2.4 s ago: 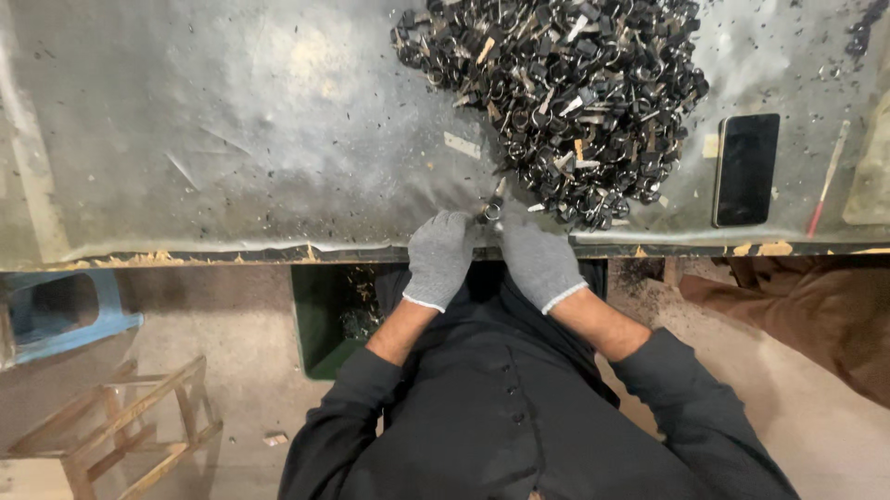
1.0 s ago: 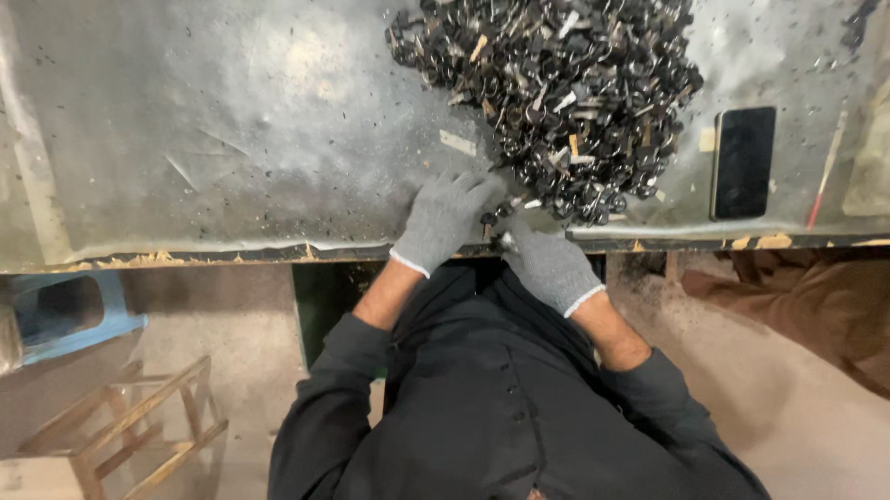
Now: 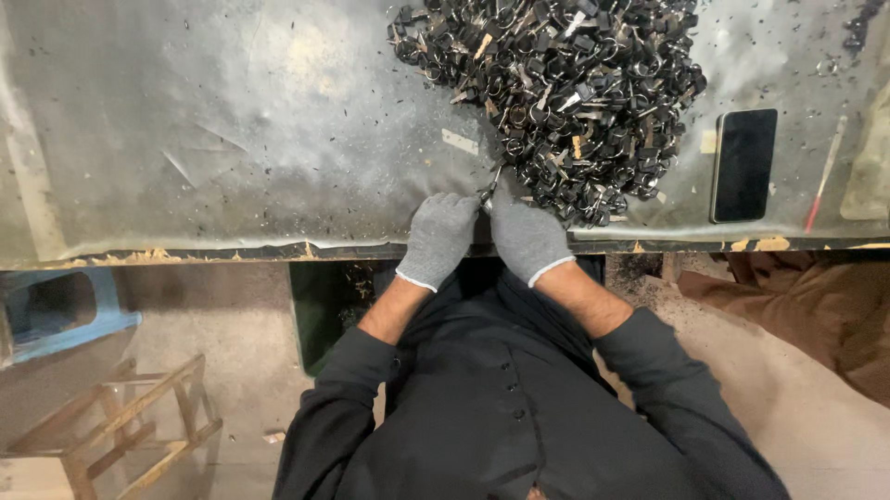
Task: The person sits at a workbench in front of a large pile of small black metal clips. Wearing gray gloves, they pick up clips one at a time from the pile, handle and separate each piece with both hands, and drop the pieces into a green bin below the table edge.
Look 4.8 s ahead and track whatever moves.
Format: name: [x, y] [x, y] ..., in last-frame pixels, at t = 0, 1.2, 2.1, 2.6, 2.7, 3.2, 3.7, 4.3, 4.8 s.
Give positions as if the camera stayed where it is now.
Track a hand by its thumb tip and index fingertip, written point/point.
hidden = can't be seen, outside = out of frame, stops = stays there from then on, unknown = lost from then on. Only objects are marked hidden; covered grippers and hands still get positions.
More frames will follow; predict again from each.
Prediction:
black-headed keys on ring: hidden hidden [506, 201] [481, 204] [480, 204] [483, 201] [481, 196] [489, 205] [486, 206]
left hand: [470, 211]/[476, 201] [471, 223]/[471, 217] [494, 216]/[497, 198] [469, 221]/[471, 206] [469, 221]/[471, 208] [472, 214]/[472, 208] [473, 214]/[465, 190] [469, 224]/[475, 212] [468, 226]/[475, 208]
right hand: [500, 215]/[505, 194] [497, 216]/[499, 196] [507, 245]/[505, 232] [487, 229]/[491, 185] [495, 223]/[497, 192] [496, 213]/[504, 200] [492, 216]/[503, 199] [508, 221]/[504, 196] [491, 228]/[498, 202]

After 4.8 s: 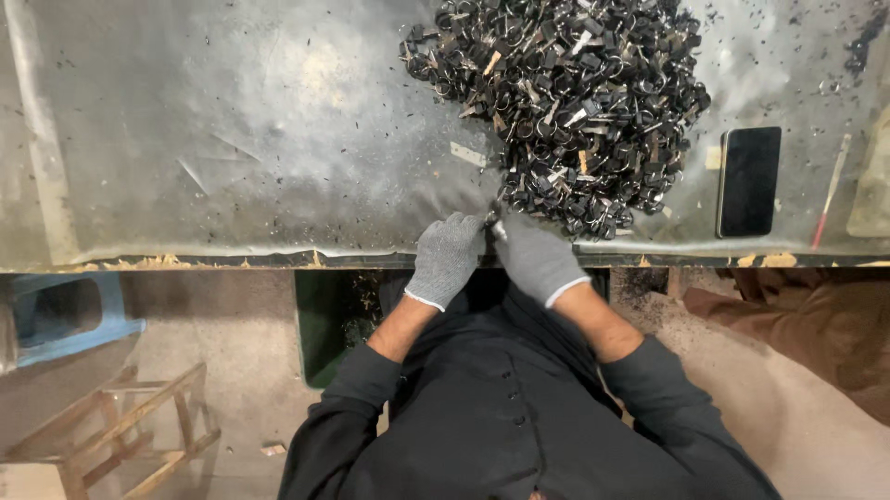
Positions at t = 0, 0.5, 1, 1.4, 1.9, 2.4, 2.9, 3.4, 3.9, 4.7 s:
black-headed keys on ring: [492, 218] [488, 200] [491, 222] [492, 220] [477, 228] [476, 207] [472, 212] [486, 212] [490, 213] [485, 205]
left hand: [474, 238]/[481, 220] [473, 234]/[484, 210] [477, 235]/[473, 233] [480, 237]/[477, 234] [490, 255]/[472, 259] [472, 215]/[463, 179] [454, 220]/[466, 190] [469, 229]/[470, 212] stops
right hand: [496, 240]/[504, 214] [496, 237]/[500, 206] [507, 243]/[512, 232] [502, 233]/[508, 207] [499, 238]/[509, 211] [500, 237]/[509, 209] [496, 252]/[500, 215] [488, 238]/[501, 211] [494, 237]/[506, 225] [495, 234]/[501, 216]

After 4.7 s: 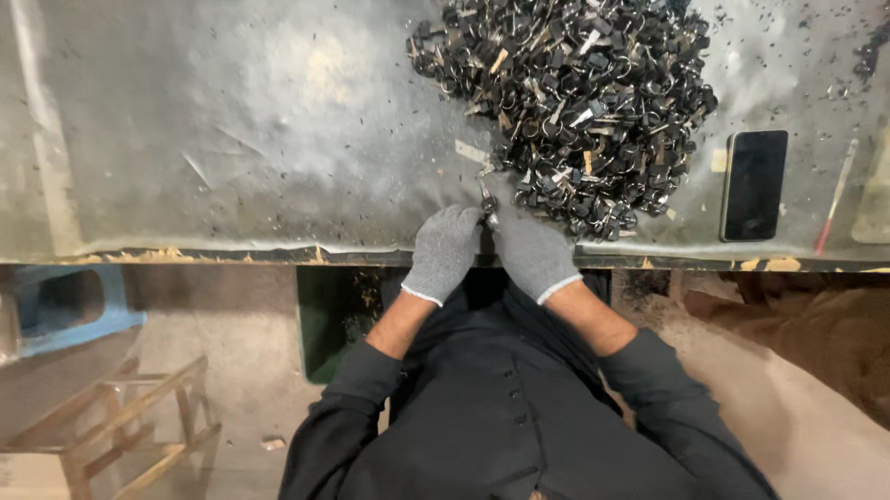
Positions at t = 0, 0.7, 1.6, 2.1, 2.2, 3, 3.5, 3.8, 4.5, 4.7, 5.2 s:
black-headed keys on ring: [488, 204] [487, 222] [428, 226] [393, 227] stops
left hand: [472, 226]/[476, 210] [470, 237]/[468, 228] [460, 184]/[457, 174] [482, 213]/[481, 204] [479, 214]/[481, 204] [480, 214]/[487, 196] [479, 220]/[485, 200] [482, 219]/[484, 203] [475, 220]/[473, 187] [472, 226]/[476, 212] [481, 228]/[472, 231]
right hand: [497, 233]/[504, 215] [506, 246]/[511, 226] [497, 240]/[502, 196] [497, 231]/[509, 213] [500, 224]/[510, 215] [505, 219]/[515, 214] [499, 224]/[510, 216] [500, 224]/[513, 213] [493, 222]/[504, 209] [505, 236]/[509, 219] [503, 227]/[513, 214]

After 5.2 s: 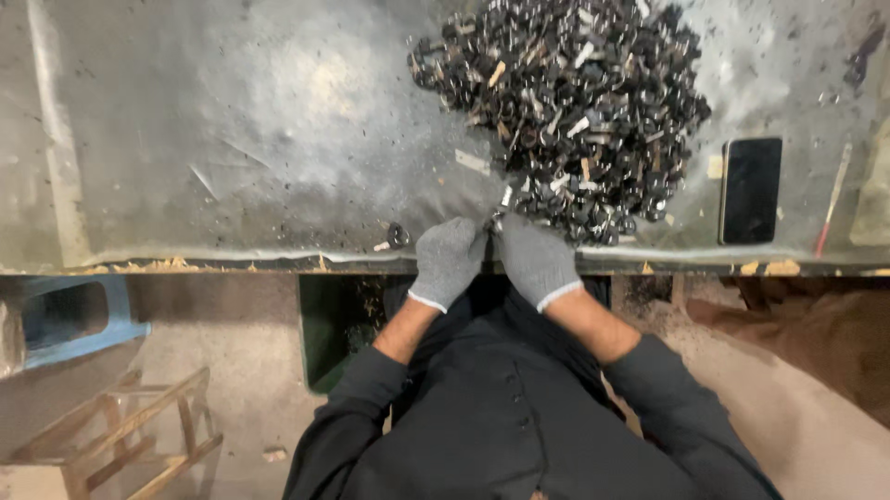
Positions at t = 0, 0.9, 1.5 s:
left hand: [482, 236]/[473, 239] [480, 222]/[483, 208] [481, 226]/[485, 215]

